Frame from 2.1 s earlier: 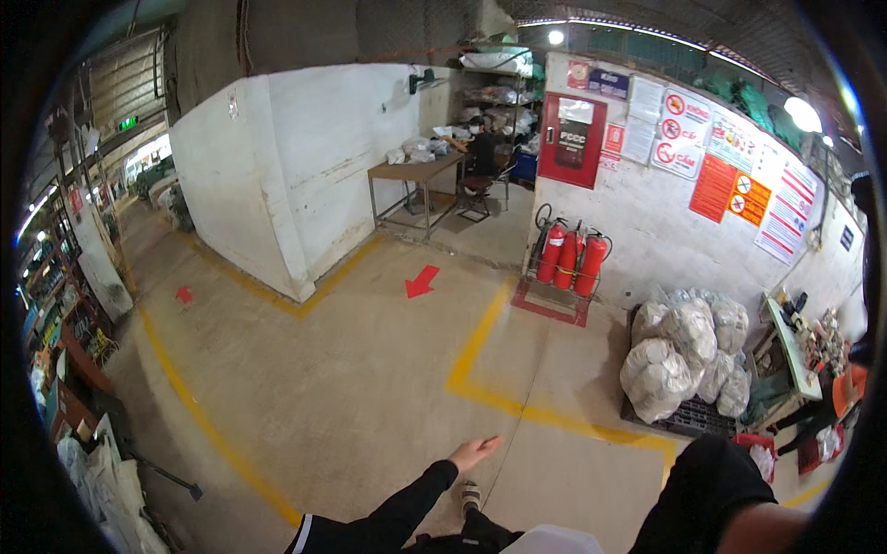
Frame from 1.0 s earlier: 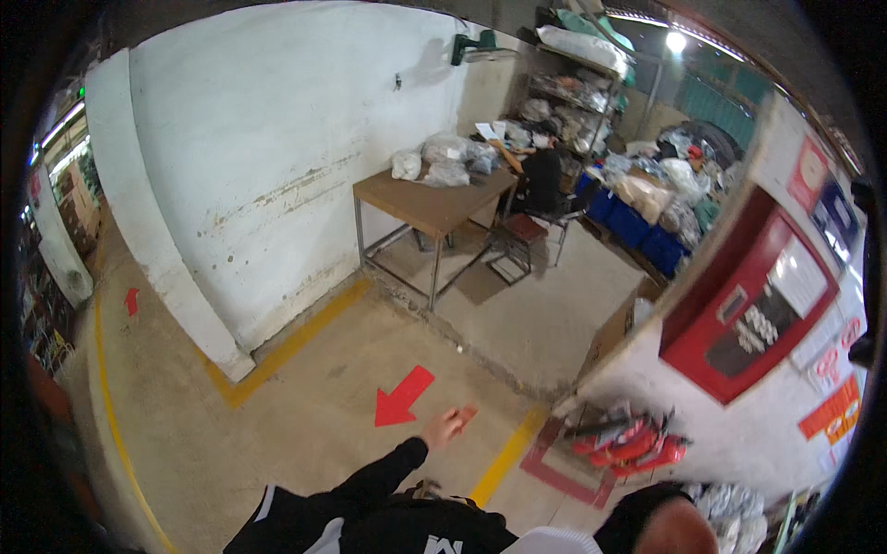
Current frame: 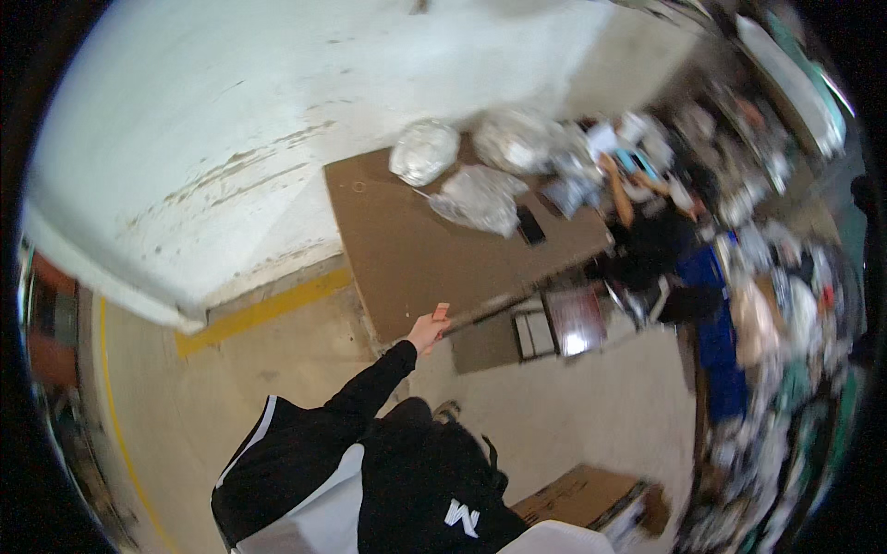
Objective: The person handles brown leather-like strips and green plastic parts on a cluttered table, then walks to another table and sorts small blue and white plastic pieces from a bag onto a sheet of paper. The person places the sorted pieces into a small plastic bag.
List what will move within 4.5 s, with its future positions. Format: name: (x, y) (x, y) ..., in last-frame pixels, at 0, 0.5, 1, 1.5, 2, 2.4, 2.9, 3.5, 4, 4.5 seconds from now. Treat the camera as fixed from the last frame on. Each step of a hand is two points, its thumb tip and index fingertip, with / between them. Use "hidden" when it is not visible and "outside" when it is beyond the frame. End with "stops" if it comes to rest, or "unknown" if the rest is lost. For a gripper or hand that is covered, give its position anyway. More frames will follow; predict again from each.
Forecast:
orange patterned strip: (441, 313) (366, 213) (433, 211) (503, 211) (568, 213) (582, 202) (585, 221) (573, 230) (584, 231) (601, 218)
thin rubber band: hidden hidden hidden hidden (574, 222) (592, 208) (599, 230) (574, 220) (577, 225) (583, 231)
left hand: (447, 320)/(442, 325) (365, 219)/(360, 224) (317, 230)/(311, 227) (343, 237)/(337, 234) (567, 220)/(561, 214) (579, 206)/(575, 203) (582, 228)/(579, 224) (565, 231)/(565, 231) (579, 231)/(577, 230) (590, 229)/(587, 226)
right hand: (523, 458)/(522, 456) (588, 265)/(584, 252) (590, 275)/(576, 263) (585, 259)/(575, 249) (574, 226)/(569, 213) (603, 205)/(602, 202) (600, 241)/(598, 222) (576, 226)/(575, 220) (579, 228)/(579, 225) (609, 215)/(603, 204)

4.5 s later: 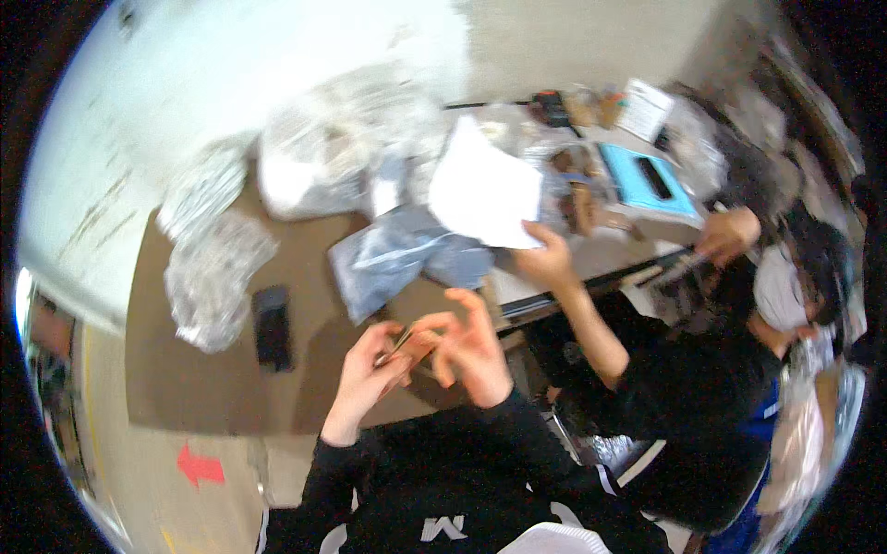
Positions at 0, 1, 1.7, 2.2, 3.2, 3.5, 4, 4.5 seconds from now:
orange patterned strip: (402, 346) (386, 403) (387, 344) (207, 386) (202, 375) stops
thin rubber band: (391, 358) (393, 403) hidden hidden hidden hidden hidden hidden
handwritten paper sheet: (485, 190) (485, 190) (485, 190) (466, 191) (339, 268) (353, 259) (385, 271) (343, 274)
knotted bag of blue parts: (381, 259) (381, 259) (381, 259) (381, 259) (391, 212) (414, 207) stops
left hand: (408, 356)/(409, 345) (393, 396)/(383, 378) (365, 353)/(364, 339) (190, 370)/(173, 362) (297, 273)/(306, 267) (312, 271)/(328, 271) (349, 287)/(366, 290) (298, 284)/(305, 292)
right hand: (438, 338)/(443, 298) (406, 426)/(407, 390) (427, 342)/(429, 330) (499, 264)/(499, 250) (414, 245)/(408, 195) (437, 244)/(436, 199) (440, 273)/(453, 242) (457, 271)/(461, 254)

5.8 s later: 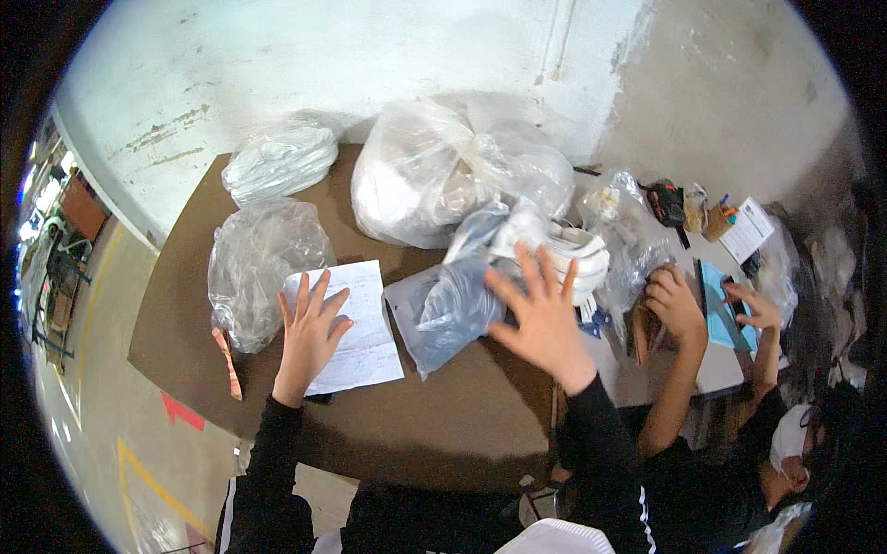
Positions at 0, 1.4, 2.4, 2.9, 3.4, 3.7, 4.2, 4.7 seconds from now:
handwritten paper sheet: (346, 327) (410, 374) (431, 406) stops
small clear plastic bag: (475, 233) (475, 233) (475, 233) (475, 233) (475, 233) (475, 233) (475, 233) (512, 289)
knotted bag of blue parts: (443, 312) (443, 312) (428, 271) (414, 245) (347, 200) (361, 233) (323, 233) (290, 234)
knotted bag of blue parts: (515, 301) (515, 301) (515, 301) (515, 301) (430, 287) (440, 323) (392, 243) (390, 235)
bundle of white strips: (565, 256) (569, 270) (587, 308) stops
left hand: (348, 327)/(344, 298) (431, 396)/(448, 359) (449, 193)/(460, 193) (381, 157)/(375, 147) (306, 104)/(310, 79) (341, 167)/(370, 154) (315, 161)/(325, 157) (317, 188)/(307, 159)
right hand: (494, 324)/(491, 271) (556, 296)/(580, 263) (520, 387)/(525, 366) (530, 374)/(539, 354) (473, 338)/(485, 326) (491, 356)/(498, 346) (503, 279)/(524, 251) (515, 286)/(521, 271)

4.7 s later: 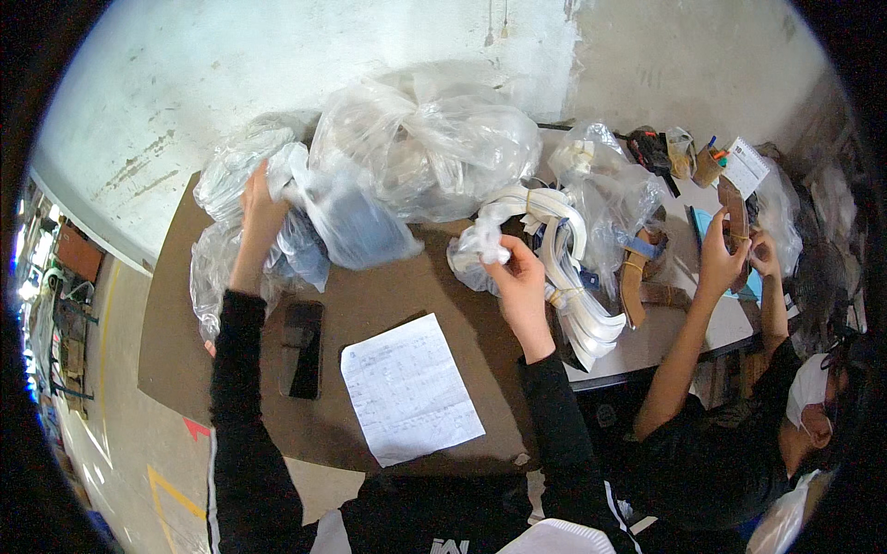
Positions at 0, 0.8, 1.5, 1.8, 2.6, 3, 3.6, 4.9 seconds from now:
handwritten paper sheet: (412, 391) (412, 391) (400, 391) (382, 361) (370, 364) stops
small clear plastic bag: (475, 259) (419, 292) (441, 285) (449, 283) (387, 349) (384, 347) (398, 360) (382, 354)
knotted bag of blue parts: (355, 222) (310, 258) stops
small blue and white pieces: (471, 266) (414, 294) (453, 284) (467, 283) (436, 386) (435, 386) (439, 385) (421, 376)
left hand: (277, 188)/(263, 162) (412, 313)/(405, 291) (384, 364)/(379, 331) (380, 326)/(375, 296) (408, 327)/(406, 313) (392, 318)/(384, 315) (402, 331)/(402, 319) (407, 336)/(388, 331)
right hand: (482, 255)/(487, 238) (518, 256)/(503, 249) (511, 258)/(513, 245) (522, 256)/(526, 244) (424, 324)/(429, 314) (425, 326)/(428, 322) (419, 337)/(421, 329) (421, 335)/(424, 328)

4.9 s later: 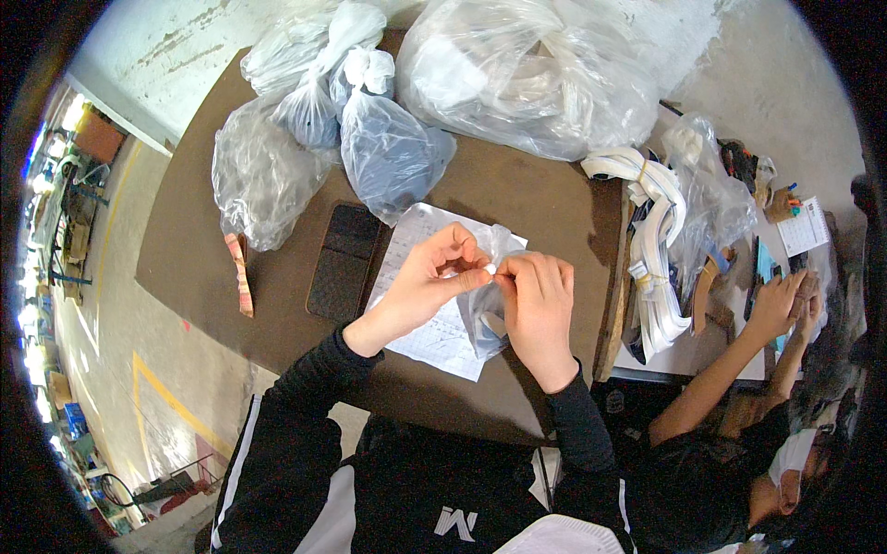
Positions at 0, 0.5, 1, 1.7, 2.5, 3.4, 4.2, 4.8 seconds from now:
small clear plastic bag: (488, 305) (493, 292) (490, 302) (488, 309) (492, 304) (491, 303) (499, 306) (532, 291)
small blue and white pieces: (491, 325) (492, 324) (491, 324) (487, 325) (492, 324) (491, 323) (493, 326) (533, 310)
left hand: (486, 277)/(466, 265) (468, 249)/(453, 237) (486, 272)/(473, 256) (477, 258)/(458, 247) (478, 256)/(456, 247) (478, 257)/(453, 248) (491, 293)/(499, 247) (464, 266)/(462, 242)
right hand: (500, 279)/(507, 272) (508, 281)/(516, 278) (497, 278)/(509, 275) (492, 280)/(498, 276) (495, 287)/(504, 280) (496, 299)/(510, 292) (532, 283)/(526, 253) (588, 347)/(606, 327)

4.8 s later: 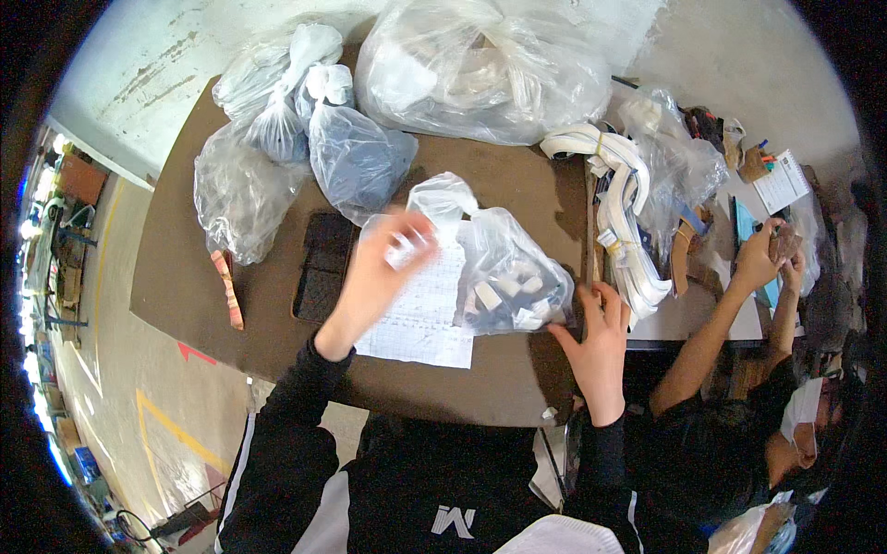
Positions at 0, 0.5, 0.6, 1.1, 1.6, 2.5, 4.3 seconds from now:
handwritten paper sheet: (420, 298) (420, 298) (420, 298) (420, 298) (420, 275) (414, 252) (414, 252)
small clear plastic bag: (506, 273) (553, 248) (542, 232) (515, 227) (575, 164) (477, 321) (526, 329)
small blue and white pieces: (509, 291) (551, 262) (532, 253) (498, 238) (522, 215) (518, 208) (518, 208)
left hand: (433, 254)/(428, 231) (491, 187)/(490, 177) (501, 146)/(499, 141) (544, 148)/(547, 132) (459, 292)/(473, 256) (478, 296)/(492, 268) (483, 321)/(496, 299)
right hand: (570, 321)/(584, 298) (638, 250)/(647, 253) (640, 225)/(651, 230) (545, 184)/(548, 167) (644, 71)/(642, 65) (549, 312)/(552, 265) (555, 340)/(558, 309)

